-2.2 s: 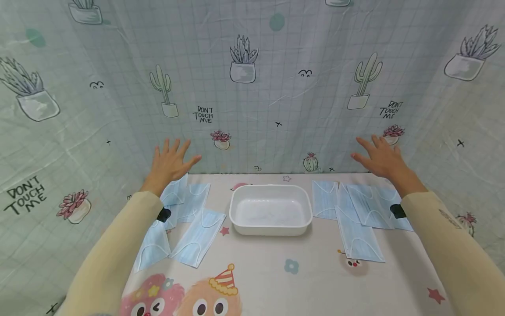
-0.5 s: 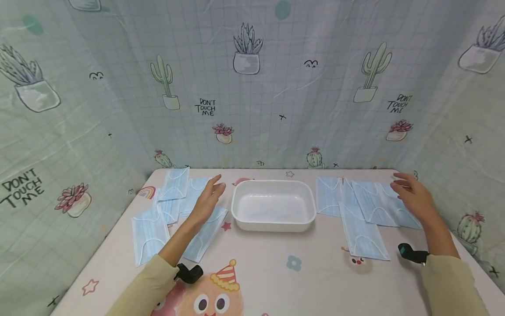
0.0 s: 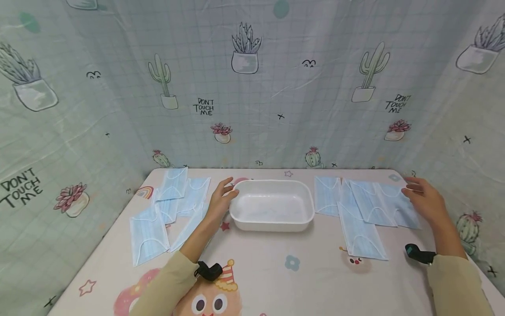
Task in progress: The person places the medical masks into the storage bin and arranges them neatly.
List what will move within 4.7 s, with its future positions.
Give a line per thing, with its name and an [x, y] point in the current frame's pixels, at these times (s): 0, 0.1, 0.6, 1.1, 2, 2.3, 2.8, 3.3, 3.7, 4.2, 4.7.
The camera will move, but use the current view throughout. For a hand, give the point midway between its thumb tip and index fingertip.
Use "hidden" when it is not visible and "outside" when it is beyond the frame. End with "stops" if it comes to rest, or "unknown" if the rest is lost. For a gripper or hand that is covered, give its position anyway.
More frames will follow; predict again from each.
light blue medical mask: [398, 205] [398, 205] [398, 205] [398, 205] [399, 204] [405, 201] [407, 190] [395, 182] [387, 178] [363, 179] [338, 173]
right hand: [407, 183] [410, 184] [412, 192] [412, 204] [408, 197] [414, 193] [413, 181] [401, 170] [389, 166] [363, 169] [336, 165]

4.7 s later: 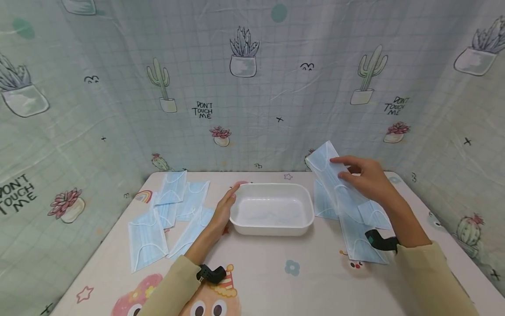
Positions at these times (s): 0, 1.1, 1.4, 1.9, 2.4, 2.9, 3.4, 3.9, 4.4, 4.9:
light blue medical mask: [336, 176] [294, 179] [286, 184] [277, 191] [270, 200] [271, 207] [269, 211] stops
right hand: [335, 168] [289, 171] [280, 177] [270, 183] [262, 190] [264, 198] [263, 202] stops

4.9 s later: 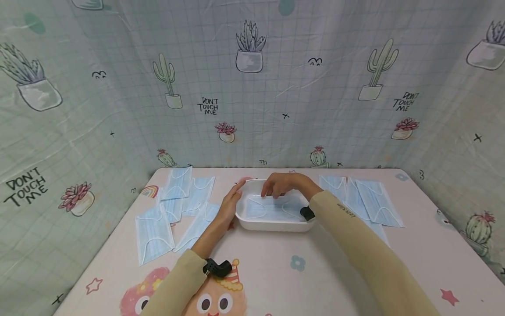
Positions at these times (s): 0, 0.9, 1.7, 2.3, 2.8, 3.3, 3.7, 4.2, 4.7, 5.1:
right hand: [267, 198] [272, 189] [323, 180] [358, 176] [371, 183] [382, 186] [388, 190] [391, 197] [393, 201] [394, 202]

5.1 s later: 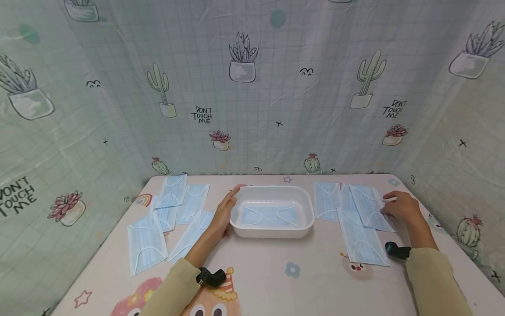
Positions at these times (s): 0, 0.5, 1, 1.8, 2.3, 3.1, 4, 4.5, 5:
light blue medical mask: [371, 208] [374, 207] [374, 206] [374, 205] [375, 202] [375, 204] [376, 203] [377, 200] [377, 195]
right hand: [387, 206] [388, 203] [382, 203] [380, 201] [383, 199] [383, 200] [384, 199] [386, 196] [386, 190]

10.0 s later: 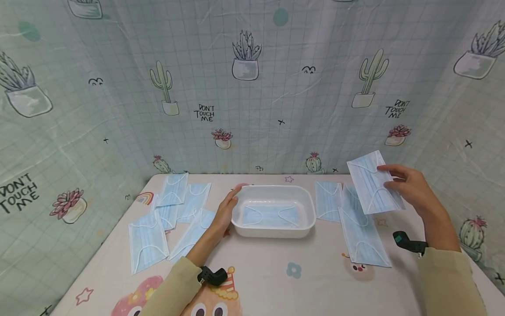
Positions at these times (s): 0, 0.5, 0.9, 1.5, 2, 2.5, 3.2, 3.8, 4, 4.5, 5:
light blue medical mask: [375, 183] [374, 183] [374, 183] [373, 183] [373, 184] [371, 183] [369, 183] [367, 182] [365, 181] [361, 181] [350, 181]
right hand: [381, 175] [380, 175] [380, 175] [380, 176] [379, 176] [377, 175] [375, 174] [372, 173] [370, 172] [366, 172] [354, 172]

